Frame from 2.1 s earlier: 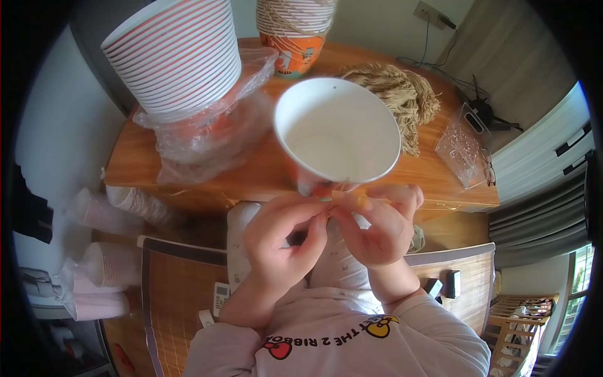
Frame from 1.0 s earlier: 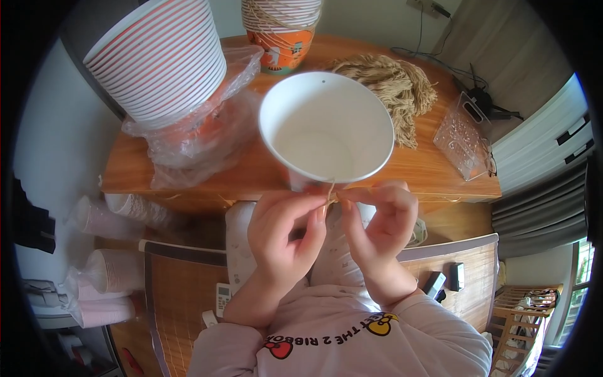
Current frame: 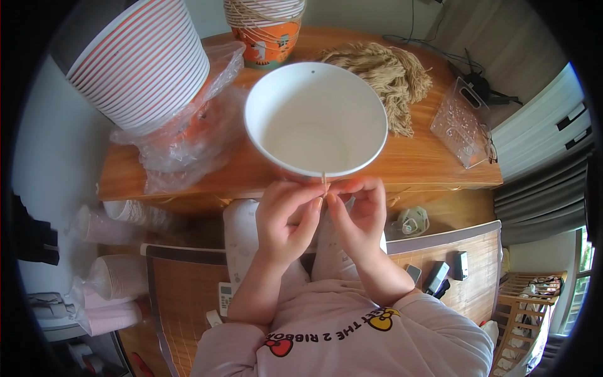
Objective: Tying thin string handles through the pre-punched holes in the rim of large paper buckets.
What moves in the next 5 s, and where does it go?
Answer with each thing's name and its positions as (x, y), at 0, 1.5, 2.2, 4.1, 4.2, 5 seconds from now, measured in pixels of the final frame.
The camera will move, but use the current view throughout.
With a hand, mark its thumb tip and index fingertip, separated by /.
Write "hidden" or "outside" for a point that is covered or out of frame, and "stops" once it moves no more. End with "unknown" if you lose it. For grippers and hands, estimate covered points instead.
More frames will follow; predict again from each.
white paper bucket with orange outside: (316, 123) (320, 120) (320, 120) (342, 243) (340, 250) (340, 156)
thin tan string: (325, 186) (317, 200) (320, 209) (360, 295) (358, 291) (368, 172)
left hand: (317, 202)/(320, 188) (302, 211)/(301, 196) (316, 209)/(321, 211) (215, 231)/(279, 189) (215, 230)/(283, 195) (348, 267)/(380, 247)
right hand: (329, 199)/(347, 187) (319, 236)/(316, 226) (319, 260)/(318, 259) (470, 279)/(449, 263) (463, 268)/(444, 255) (390, 265)/(383, 258)

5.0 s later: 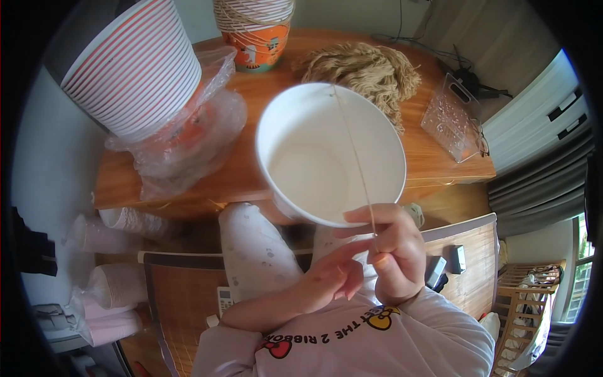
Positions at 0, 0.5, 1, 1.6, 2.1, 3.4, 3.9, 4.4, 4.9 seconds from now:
white paper bucket with orange outside: (331, 155) (325, 147) (326, 137) stops
thin tan string: (359, 170) (365, 184) (401, 169) (380, 196) (379, 197) (319, 195) (315, 206) (319, 199) (330, 208)
left hand: (344, 264)/(375, 243) (312, 219)/(322, 232) (287, 223)/(300, 251) (350, 253)/(355, 266) (346, 250)/(353, 247) (323, 211)/(322, 211) (306, 220)/(315, 212) (316, 212)/(315, 205) (322, 210)/(320, 204)
right hand: (385, 259)/(378, 254) (385, 246)/(372, 258) (427, 198)/(413, 217) (364, 250)/(374, 224) (362, 258)/(384, 217) (308, 230)/(316, 178) (305, 268)/(296, 234) (325, 232)/(335, 209) (333, 229)/(339, 218)

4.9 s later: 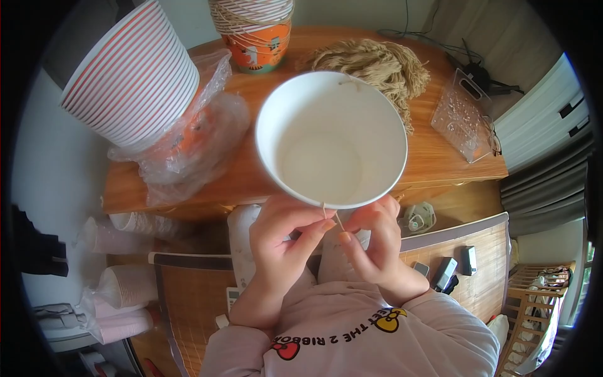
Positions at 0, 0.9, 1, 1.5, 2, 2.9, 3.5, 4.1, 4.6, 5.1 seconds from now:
thin tan string: (334, 215) (328, 213) (326, 212) (324, 212) (319, 206) (316, 205) (310, 217) (314, 222) (326, 224) (328, 224)
left hand: (326, 217)/(324, 211) (329, 232)/(327, 219) (327, 231)/(326, 219) (319, 224)/(313, 217) (311, 218)/(302, 211) (304, 223)/(296, 213) (304, 224)/(297, 218) (306, 226)/(303, 221) (318, 225)/(311, 220) (321, 228)/(316, 223)
right hand: (338, 236)/(344, 226) (333, 236)/(336, 223) (333, 237)/(335, 223) (327, 224)/(330, 220) (334, 228)/(328, 220) (318, 226)/(312, 211) (322, 216)/(319, 209) (323, 228)/(334, 222) (335, 221)/(337, 211) (332, 223)/(352, 216)

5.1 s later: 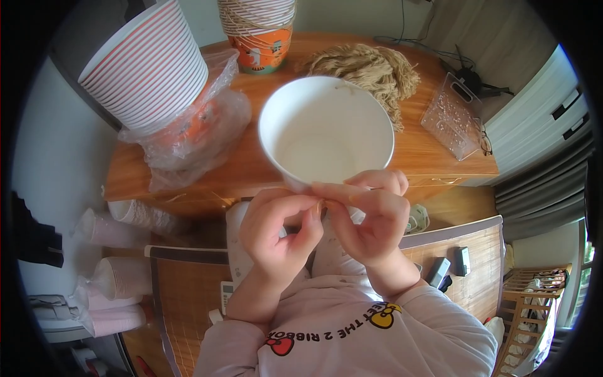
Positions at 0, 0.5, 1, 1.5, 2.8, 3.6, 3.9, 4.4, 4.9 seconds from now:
right hand: (323, 202)/(341, 190) (331, 202)/(350, 194) (327, 203)/(336, 208) (332, 197)/(358, 196) (326, 209)/(325, 198) (332, 212)/(333, 191) (334, 210)/(339, 194) (330, 213)/(365, 206) (339, 205)/(371, 205)

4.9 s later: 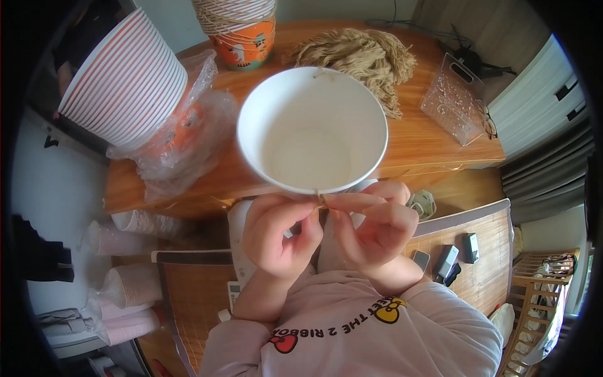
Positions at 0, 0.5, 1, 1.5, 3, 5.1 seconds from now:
white paper bucket with orange outside: (312, 131) (313, 129) (316, 128) (305, 124) (308, 117) (307, 117)
thin tan string: (320, 201) (329, 201) (328, 192) (315, 193) (318, 185) (321, 188)
left hand: (313, 205)/(307, 201) (319, 205)/(318, 199) (318, 198)/(315, 195) (305, 198)/(303, 189) (311, 186)/(310, 178) (313, 175)/(310, 180)
right hand: (332, 205)/(365, 207) (332, 214)/(368, 196) (344, 199)/(372, 187) (326, 207)/(353, 188) (331, 200)/(351, 181) (318, 196)/(332, 189)

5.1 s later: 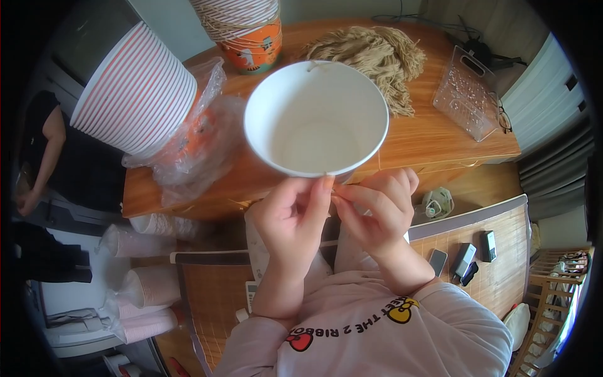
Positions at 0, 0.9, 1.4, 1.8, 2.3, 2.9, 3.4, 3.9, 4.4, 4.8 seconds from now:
white paper bucket with orange outside: (316, 121) (314, 118) (314, 116) (316, 115) (316, 114) (320, 114) (319, 121) (318, 123) (323, 120) (310, 168)
thin tan string: (333, 190) (332, 188) (326, 191) (325, 189) (326, 186) (311, 194) (317, 206) (323, 213) (348, 203) (373, 132)
left hand: (324, 178)/(322, 183) (319, 177)/(319, 181) (314, 175)/(313, 179) (309, 189)/(309, 189) (323, 209)/(333, 197) (299, 209)/(309, 209) (297, 215)/(309, 220) (285, 199)/(300, 204) (284, 192)/(296, 189) (276, 250)/(296, 240)
right hand: (331, 198)/(343, 191) (340, 199)/(350, 184) (338, 204)/(344, 197) (340, 198)/(344, 190) (346, 205)/(349, 191) (332, 213)/(330, 201) (335, 223)/(350, 212) (345, 227)/(356, 216) (366, 220)/(377, 207) (374, 176)/(365, 146)

